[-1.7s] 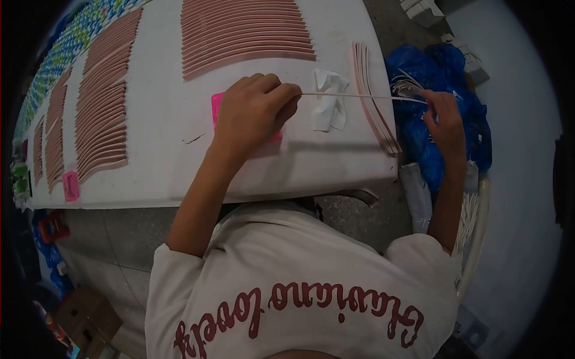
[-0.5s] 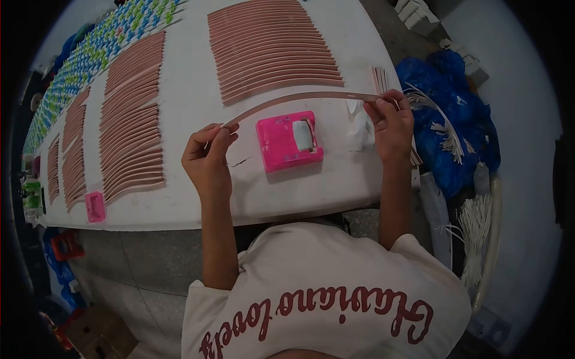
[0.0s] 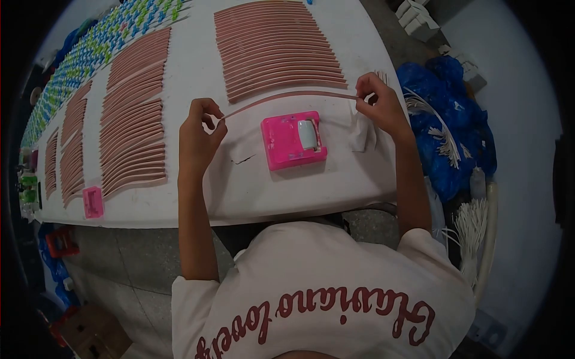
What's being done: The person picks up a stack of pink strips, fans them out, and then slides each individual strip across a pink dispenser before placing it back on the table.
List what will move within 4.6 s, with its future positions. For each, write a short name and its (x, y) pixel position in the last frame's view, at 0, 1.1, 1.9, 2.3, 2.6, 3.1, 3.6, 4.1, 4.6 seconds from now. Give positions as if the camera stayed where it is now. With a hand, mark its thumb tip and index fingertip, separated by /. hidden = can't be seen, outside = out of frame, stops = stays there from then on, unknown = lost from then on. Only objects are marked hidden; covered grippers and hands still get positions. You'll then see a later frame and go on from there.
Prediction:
pink strip: hidden hidden hidden (392, 120) (391, 122) (280, 136) (222, 129) (236, 105) (224, 128)
left hand: (223, 122)/(215, 110) (228, 110)/(221, 106) (224, 110)/(217, 106) (226, 112)/(221, 111) (233, 115)/(227, 114) (224, 123)/(219, 105) (147, 134)/(147, 120) (153, 108)/(153, 99) (160, 128)/(161, 120)
right hand: (358, 103)/(358, 90) (348, 92)/(351, 86) (360, 86)/(363, 81) (394, 127)/(401, 125) (395, 128)/(399, 127) (340, 148)/(338, 142) (313, 126)/(303, 120) (304, 132)/(293, 122) (308, 133)/(290, 129)

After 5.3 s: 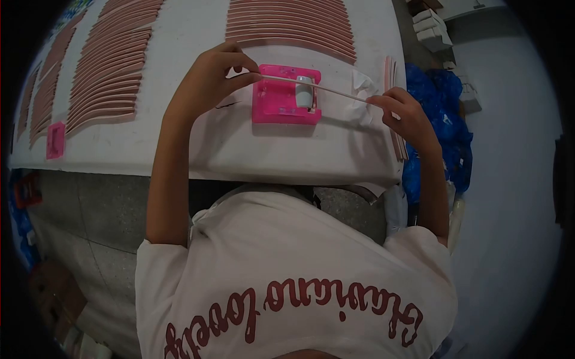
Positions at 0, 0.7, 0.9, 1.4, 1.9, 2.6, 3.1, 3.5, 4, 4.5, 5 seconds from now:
pink strip: (316, 86) (413, 110) (410, 117) (378, 84) (315, 58) (291, 58) (289, 51) stops
left hand: (255, 76)/(253, 71) (367, 99)/(377, 90) (360, 110)/(371, 99) (277, 95)/(245, 86) (192, 68)/(185, 66) (189, 65)/(182, 42) (213, 62)/(208, 51) (217, 57)/(212, 47) (220, 56)/(213, 43) (218, 55)/(214, 38) (217, 56)/(216, 38)
right hand: (384, 111)/(370, 100) (461, 133)/(466, 124) (465, 135)/(474, 134) (451, 126)/(454, 122) (414, 99)/(413, 94) (380, 84)/(381, 65) (353, 75)/(358, 65) (354, 71)/(359, 64) stops

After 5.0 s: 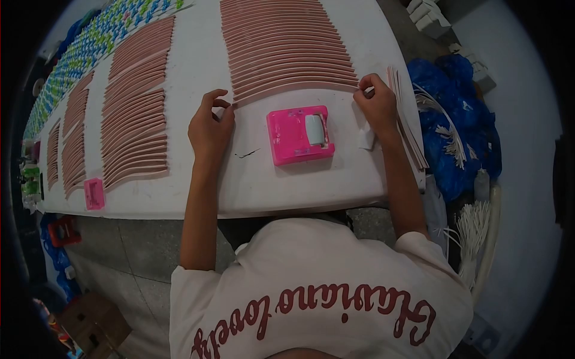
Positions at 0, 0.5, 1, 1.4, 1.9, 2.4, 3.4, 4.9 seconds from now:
pink strip: hidden hidden hidden (404, 123) (415, 104) (237, 136) (233, 112) (305, 128)
left hand: (230, 110)/(223, 94) (229, 110)/(223, 93) (217, 109)/(211, 97) (216, 109)/(210, 99) (251, 130)/(253, 115) (169, 136)/(175, 134) (150, 132)/(144, 117) (243, 135)/(243, 128)
right hand: (358, 92)/(361, 85) (358, 91)/(362, 85) (405, 93)/(410, 90) (404, 128)/(409, 127) (419, 129)/(421, 126) (334, 151)/(329, 137) (317, 130)/(306, 120) (383, 131)/(357, 126)

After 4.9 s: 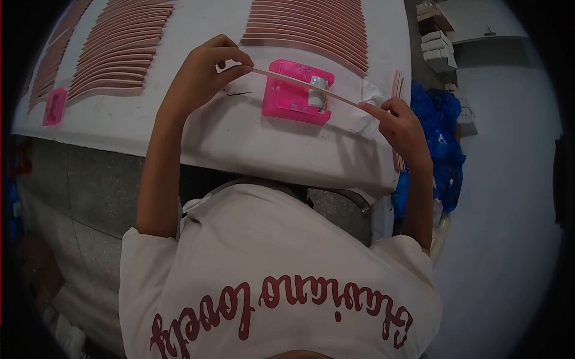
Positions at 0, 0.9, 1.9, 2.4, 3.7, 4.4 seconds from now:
pink strip: (312, 86) (422, 141) (361, 64) (353, 70) (313, 53) (313, 51)
left hand: (246, 70)/(248, 63) (374, 117)/(391, 110) (239, 52)/(235, 44) (238, 50)/(220, 23) (235, 51)/(234, 36) (236, 51)/(235, 38)
right hand: (381, 119)/(361, 104) (461, 167)/(468, 166) (450, 131)/(451, 124) (441, 124)/(447, 118) (365, 87)/(371, 81) (366, 84)/(371, 79)

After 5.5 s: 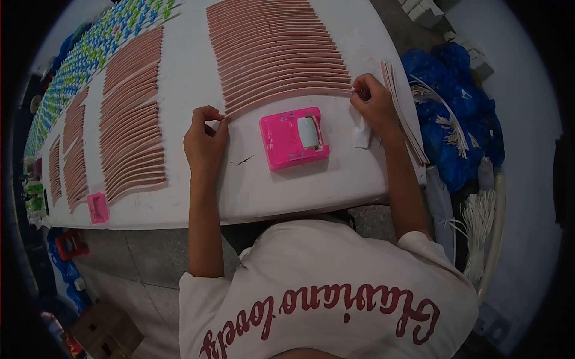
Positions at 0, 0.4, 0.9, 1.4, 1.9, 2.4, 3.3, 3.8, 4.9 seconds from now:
pink strip: hidden hidden hidden hidden hidden (399, 116) (405, 120) (403, 118) (429, 99)
left hand: (223, 123)/(215, 115) (224, 122)/(214, 115) (224, 122)/(214, 115) (224, 121)/(214, 114) (218, 122)/(214, 119) (212, 118)/(212, 120) (213, 122)/(212, 123) (213, 122)/(212, 123) (220, 132)/(217, 127)
right hand: (353, 96)/(356, 88) (354, 95)/(356, 87) (357, 96)/(357, 90) (356, 94)/(357, 90) (375, 86)/(378, 82) (397, 113)/(403, 114) (407, 111)/(406, 110) (407, 109)/(407, 112) (431, 108)/(424, 108)

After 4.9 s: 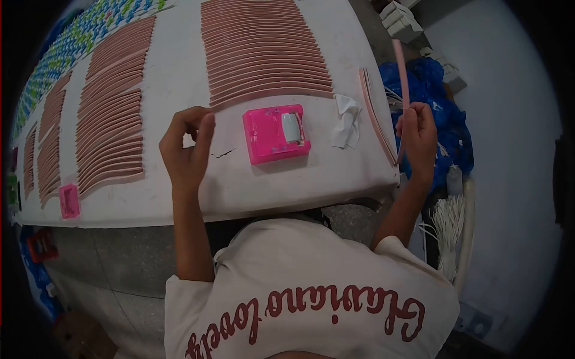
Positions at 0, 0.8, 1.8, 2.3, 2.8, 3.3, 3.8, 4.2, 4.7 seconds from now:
pink strip: (406, 101) (242, 144) (204, 113) (204, 113) (208, 125) (254, 125) (306, 120) (357, 112) (384, 123)
left hand: (210, 117)/(207, 113) (193, 159)/(190, 140) (130, 130)/(127, 115) (131, 130)/(129, 116) (141, 135)/(140, 121) (195, 135)/(195, 129) (250, 124)/(251, 120) (302, 116)/(305, 109) (313, 134)/(321, 125)
right hand: (408, 109)/(401, 109) (319, 143)/(311, 130) (292, 125)/(277, 116) (288, 126)/(270, 118) (294, 129)/(274, 123) (332, 125)/(312, 120) (375, 128)/(360, 121) (420, 121)/(408, 112) (440, 127)/(448, 123)

